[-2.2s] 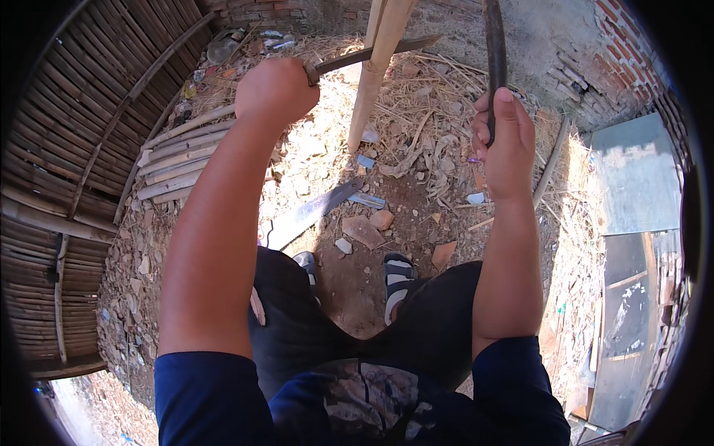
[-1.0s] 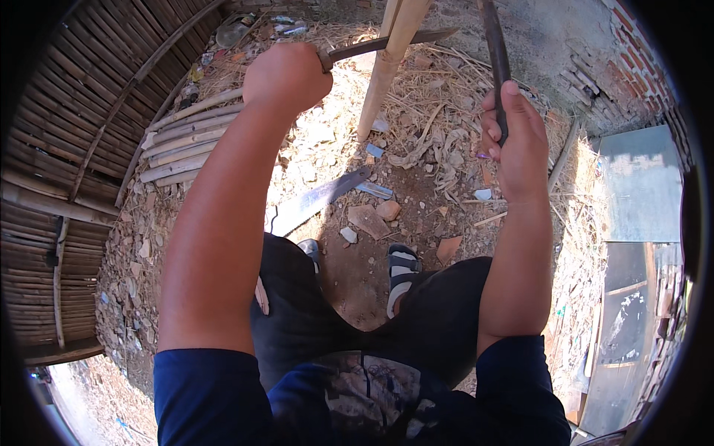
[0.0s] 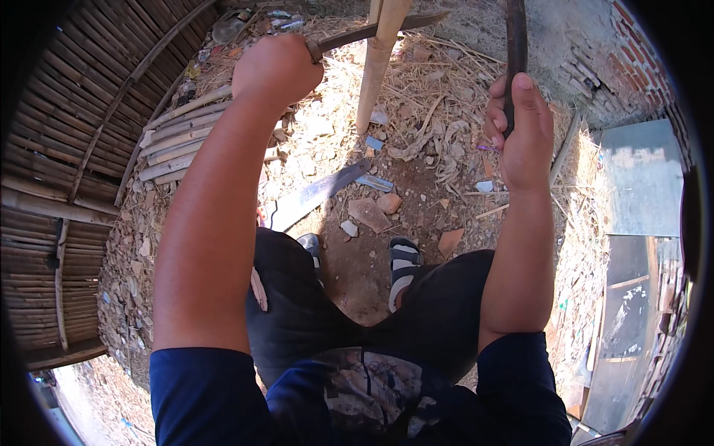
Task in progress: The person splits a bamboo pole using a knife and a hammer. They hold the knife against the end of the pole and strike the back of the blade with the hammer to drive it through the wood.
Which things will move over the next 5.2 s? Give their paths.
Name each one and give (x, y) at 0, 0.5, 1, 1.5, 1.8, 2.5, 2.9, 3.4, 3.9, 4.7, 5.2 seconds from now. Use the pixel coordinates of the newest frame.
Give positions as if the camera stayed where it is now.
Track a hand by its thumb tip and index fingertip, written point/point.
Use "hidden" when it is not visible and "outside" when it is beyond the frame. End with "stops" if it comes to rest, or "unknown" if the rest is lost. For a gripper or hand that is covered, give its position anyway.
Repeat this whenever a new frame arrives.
hammer with dark handle: (517, 42) (520, 48) (469, 56) (464, 59) (465, 57) (528, 48) (512, 47) (554, 52) (538, 56) (552, 54) (516, 58)
left hand: (312, 58)/(295, 60) (315, 58)/(299, 57) (314, 67)/(305, 58) (307, 66)/(297, 58) (313, 70)/(301, 61) (305, 73)/(294, 63) stops
right hand: (508, 75)/(484, 99) (503, 78)/(483, 100) (483, 83)/(471, 106) (479, 86)/(468, 112) (484, 86)/(473, 109) (534, 80)/(503, 99) (521, 77)/(490, 102) (555, 82)/(516, 102) (526, 87)/(494, 110) (537, 79)/(504, 105) (506, 91)/(484, 115)

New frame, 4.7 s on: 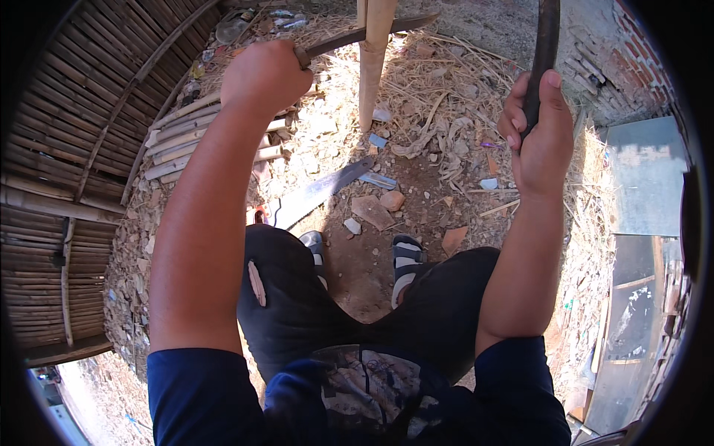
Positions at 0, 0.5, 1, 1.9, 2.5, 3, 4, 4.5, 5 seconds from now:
long knife with wooden handle: (337, 41) (341, 40) (345, 40) (333, 42) (331, 44) (331, 42) (328, 39) (262, 48) (255, 68)
hammer with dark handle: (547, 42) (511, 49) (460, 60) (463, 54) (523, 39) (548, 46) (499, 41) (556, 171) (554, 209)
partly split bamboo pole: (374, 40) (379, 40) (381, 39) (372, 38) (369, 44) (368, 44) (368, 23) (306, 44) (302, 45)
left hand: (299, 69)/(289, 62) (303, 71)/(295, 64) (302, 72)/(295, 63) (296, 70)/(288, 63) (295, 70)/(284, 66) (296, 71)/(285, 62) (295, 66)/(281, 63) (231, 75)/(207, 75) (219, 104)/(193, 100)
right hand: (532, 69)/(500, 96) (501, 82)/(480, 108) (475, 82)/(469, 112) (481, 79)/(470, 110) (529, 70)/(498, 99) (531, 74)/(499, 98) (516, 82)/(494, 94) (553, 207)/(526, 206) (548, 256)/(522, 242)

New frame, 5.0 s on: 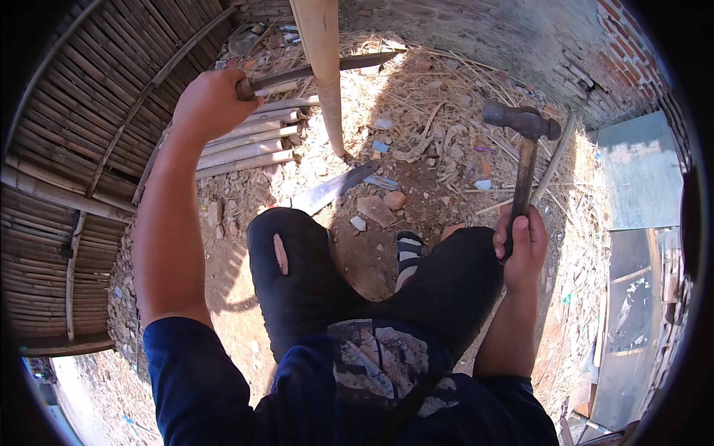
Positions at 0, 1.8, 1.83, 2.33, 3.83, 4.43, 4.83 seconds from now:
long knife with wooden handle: (288, 76) (276, 80) (277, 80) (263, 81) (275, 81) (279, 76) (272, 79)
hammer with dark handle: (524, 178) (438, 62) (436, 48) (420, 35) (415, 13) (396, 67) (385, 67)
partly split bamboo pole: (325, 60) (307, 66) (308, 64) (293, 62) (307, 65) (312, 63) (306, 65)
left hand: (258, 102)/(235, 97) (248, 110)/(233, 107) (248, 109)/(233, 106) (235, 110)/(223, 107) (240, 106)/(231, 106) (241, 100)/(239, 94) (240, 106)/(232, 103)
right hand: (523, 214)/(503, 210) (465, 105)/(464, 103) (460, 93)/(459, 94) (417, 72)/(423, 86) (419, 44)/(430, 64) (420, 73)/(434, 95) (401, 75)/(418, 94)

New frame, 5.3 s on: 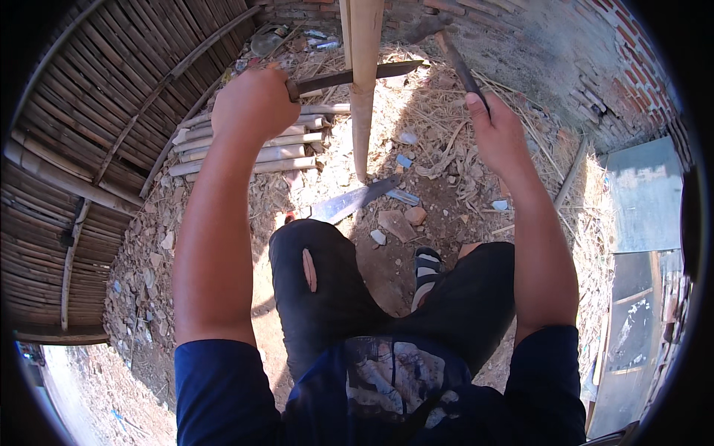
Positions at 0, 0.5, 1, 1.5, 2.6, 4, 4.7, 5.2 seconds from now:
long knife with wooden handle: (328, 80) (331, 78) (325, 79) (323, 78) (325, 77) (309, 79) (317, 78) (314, 76)
hammer with dark handle: (463, 71) (502, 42) (498, 47) (432, 83) (483, 52) (420, 95) (451, 69) (417, 90)
partly split bamboo pole: (364, 71) (365, 75) (361, 75) (358, 73) (360, 76) (343, 77) (351, 75) (346, 72)
left hand: (288, 99)/(278, 94) (290, 100)/(279, 92) (286, 100)/(277, 96) (281, 96)/(274, 92) (285, 96)/(276, 91) (268, 96)/(261, 94) (275, 97)/(266, 93) (275, 96)/(265, 93)
right hand: (468, 92)/(476, 109) (500, 69)/(499, 90) (488, 75)/(483, 93) (440, 109)/(456, 122) (473, 74)/(476, 96) (436, 116)/(452, 134) (448, 90)/(455, 108) (430, 107)/(443, 124)

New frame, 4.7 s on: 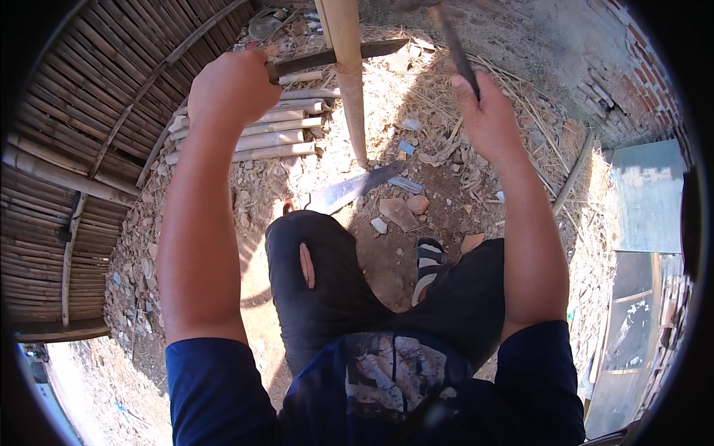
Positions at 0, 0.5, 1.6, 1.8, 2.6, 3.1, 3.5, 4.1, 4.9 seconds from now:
long knife with wooden handle: (310, 61) (307, 59) (319, 61) (335, 58) (418, 56) (441, 63) (424, 54) (395, 63) (360, 68)
hammer with dark handle: (457, 52) (420, 74) (467, 68) (503, 97) (548, 132) (549, 139) (546, 128) (519, 64) (495, 36)
partly split bamboo pole: (348, 58) (342, 54) (356, 58) (370, 58) (443, 69) (459, 77) (446, 72) (424, 66) (388, 61)
left hand: (265, 84)/(256, 80) (265, 83)/(254, 80) (270, 82)/(263, 75) (288, 79)/(278, 69) (393, 82)/(360, 60) (430, 85)/(395, 63) (408, 78)/(363, 66) (375, 99)/(325, 88) (316, 110)/(308, 100)
right hand: (454, 75)/(461, 94) (434, 93)/(448, 111) (465, 94)/(462, 118) (502, 118)/(487, 136) (542, 141)/(534, 151) (544, 146)/(539, 153) (544, 141)/(533, 149) (530, 116)/(512, 115) (484, 89)/(480, 107)

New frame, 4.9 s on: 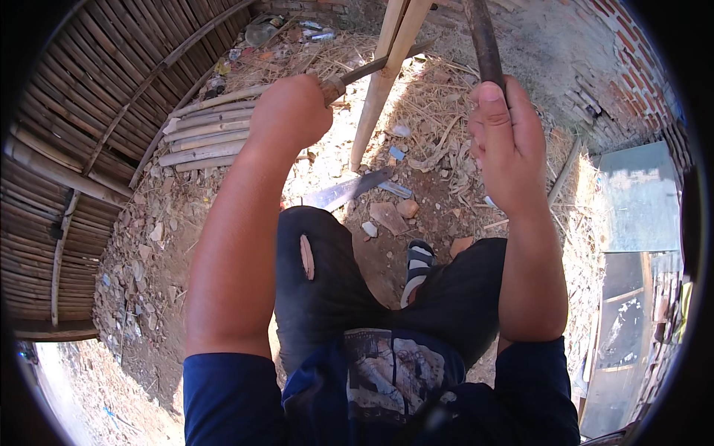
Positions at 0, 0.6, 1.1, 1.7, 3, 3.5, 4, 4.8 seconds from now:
long knife with wooden handle: (360, 72) (356, 73) (355, 76) (356, 77) (355, 81) (353, 87) (349, 87) (328, 91)
hammer with dark handle: (485, 45) (417, 88) (433, 66) (465, 51) (455, 65) (404, 100) (405, 94) (382, 103)
partly split bamboo pole: (387, 67) (383, 75) (382, 72) (381, 71) (380, 74) (376, 87) (370, 86) (358, 66)
left hand: (318, 109)/(310, 101) (311, 109)/(308, 101) (307, 113)/(306, 103) (309, 115)/(308, 109) (311, 123)/(310, 113) (315, 127)/(314, 117) (315, 132)/(312, 123) (308, 134)/(303, 124)
right hand: (474, 90)/(470, 108) (433, 123)/(446, 128) (450, 98)/(463, 108) (448, 92)/(458, 104) (437, 112)/(452, 117) (420, 128)/(436, 136) (425, 128)/(438, 127) (403, 138)/(423, 136)

